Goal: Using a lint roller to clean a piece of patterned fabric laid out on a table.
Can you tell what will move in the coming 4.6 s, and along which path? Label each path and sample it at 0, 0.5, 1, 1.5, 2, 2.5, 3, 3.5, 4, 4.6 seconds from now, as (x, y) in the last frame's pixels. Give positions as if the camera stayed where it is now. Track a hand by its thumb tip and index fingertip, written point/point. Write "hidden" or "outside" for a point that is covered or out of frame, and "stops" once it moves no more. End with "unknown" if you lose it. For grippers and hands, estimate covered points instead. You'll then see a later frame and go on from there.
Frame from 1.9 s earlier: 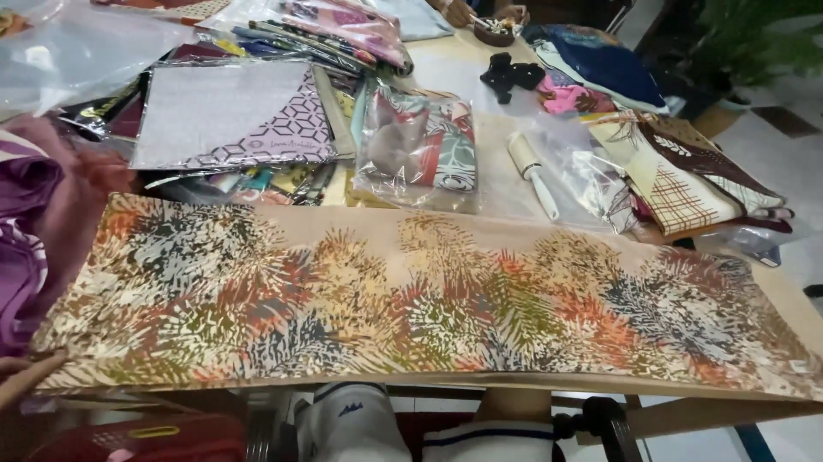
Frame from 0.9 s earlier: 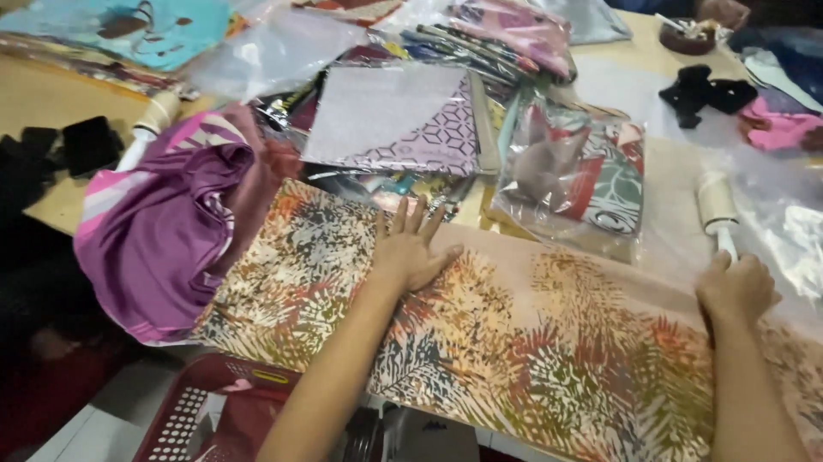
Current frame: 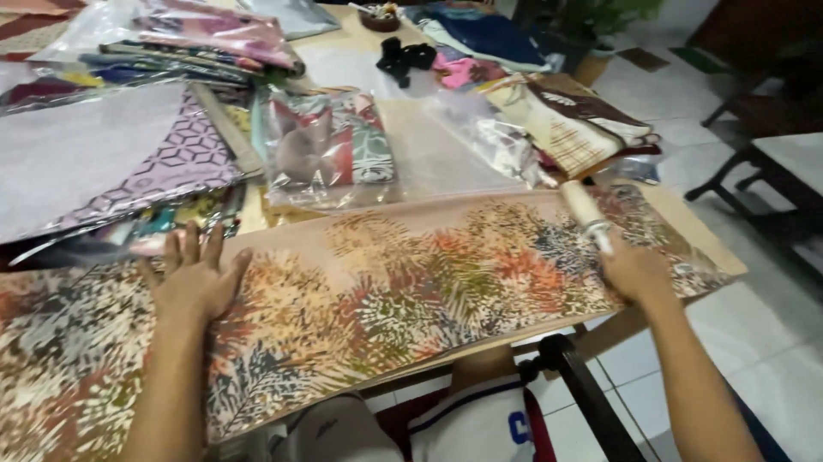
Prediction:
white-handled lint roller: (593, 221) (583, 255) (554, 248) (265, 303) (257, 288) outside outside outside (211, 358) outside
left hand: (249, 246)/(218, 221) (248, 247)/(215, 222) (242, 248)/(212, 224) (217, 297)/(162, 253) (293, 325)/(246, 319) (17, 413)/(1, 421) outside outside (182, 441)/(172, 459) (6, 411)/outside
right hand: (601, 253)/(606, 246) (609, 291)/(613, 283) (546, 293)/(551, 277) (304, 344)/(313, 328) (351, 232)/(356, 233) (350, 238)/(354, 238) (351, 240)/(357, 241) (351, 242)/(359, 245) stops

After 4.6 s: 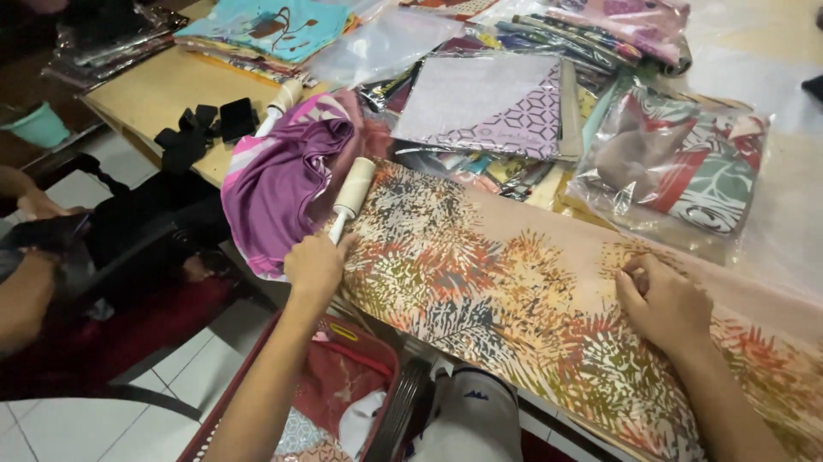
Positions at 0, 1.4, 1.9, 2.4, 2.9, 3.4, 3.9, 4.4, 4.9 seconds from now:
white-handled lint roller: (348, 201) (354, 194) (376, 207) (478, 254) (360, 207) (366, 203) (485, 259) (427, 254) (431, 254)
left hand: (354, 233)/(323, 249) (353, 236)/(343, 249) (380, 238)/(361, 253) (443, 289)/(424, 292) (358, 242)/(342, 254) (364, 234)/(352, 253) (464, 292)/(436, 306) (405, 285)/(387, 302) (417, 287)/(399, 307)
right hand: (620, 273)/(624, 275) (630, 275)/(626, 277) (640, 277)/(633, 288) (630, 279)/(630, 274) (634, 278)/(629, 277) (632, 277)/(629, 278) stops

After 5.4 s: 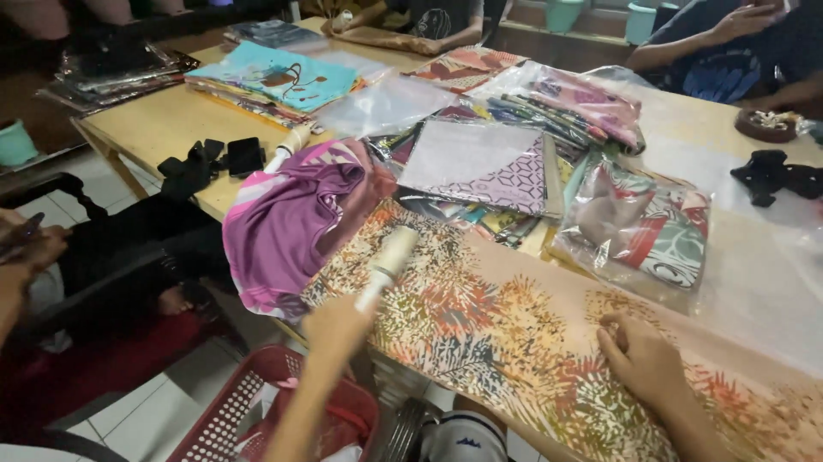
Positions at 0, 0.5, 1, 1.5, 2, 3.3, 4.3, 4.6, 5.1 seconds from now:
white-handled lint roller: (386, 266) (358, 257) (383, 308) (378, 282) (356, 231) (459, 322) (386, 321) (361, 294) (388, 291)
left hand: (377, 298)/(357, 315) (356, 291)/(337, 306) (363, 352)/(335, 362) (362, 321)/(339, 333) (358, 268)/(337, 284) (427, 348)/(395, 352) (370, 367)/(340, 376) (351, 330)/(326, 346) (377, 327)/(348, 341)

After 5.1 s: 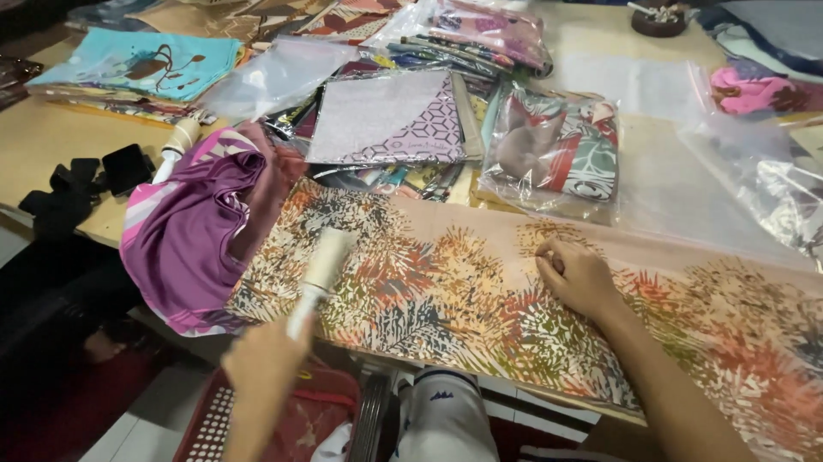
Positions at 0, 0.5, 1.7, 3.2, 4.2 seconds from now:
white-handled lint roller: (319, 278) (294, 254) (586, 332) outside outside
left hand: (315, 318)/(290, 339) (295, 290)/(276, 308) (561, 378)/(549, 347) (522, 256)/(528, 218) (519, 252)/(528, 218)
right hand: (541, 260)/(538, 260) (538, 265)/(537, 257) (569, 348)/(537, 334) outside outside

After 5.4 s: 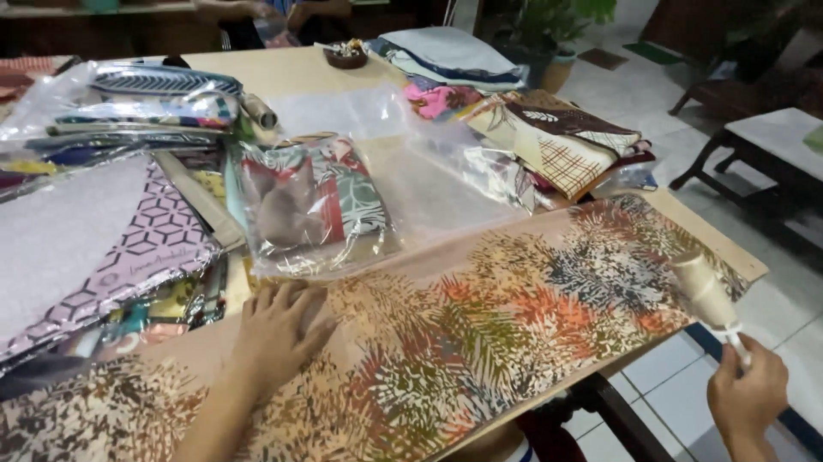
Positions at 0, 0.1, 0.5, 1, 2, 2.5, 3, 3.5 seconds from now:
white-handled lint roller: (716, 312) (720, 300) (695, 302) (741, 264) (609, 235) (521, 265) (552, 270) (581, 275)
left hand: (334, 318)/(326, 286) (330, 315)/(327, 288) (326, 313)/(325, 291) (314, 310)/(323, 289) stops
right hand: (731, 337)/(745, 330) (730, 338)/(743, 331) (712, 339)/(722, 329) (762, 304)/(765, 296) (633, 269)/(628, 263) (538, 294)/(541, 305) (561, 309)/(563, 296) (596, 322)/(597, 309)

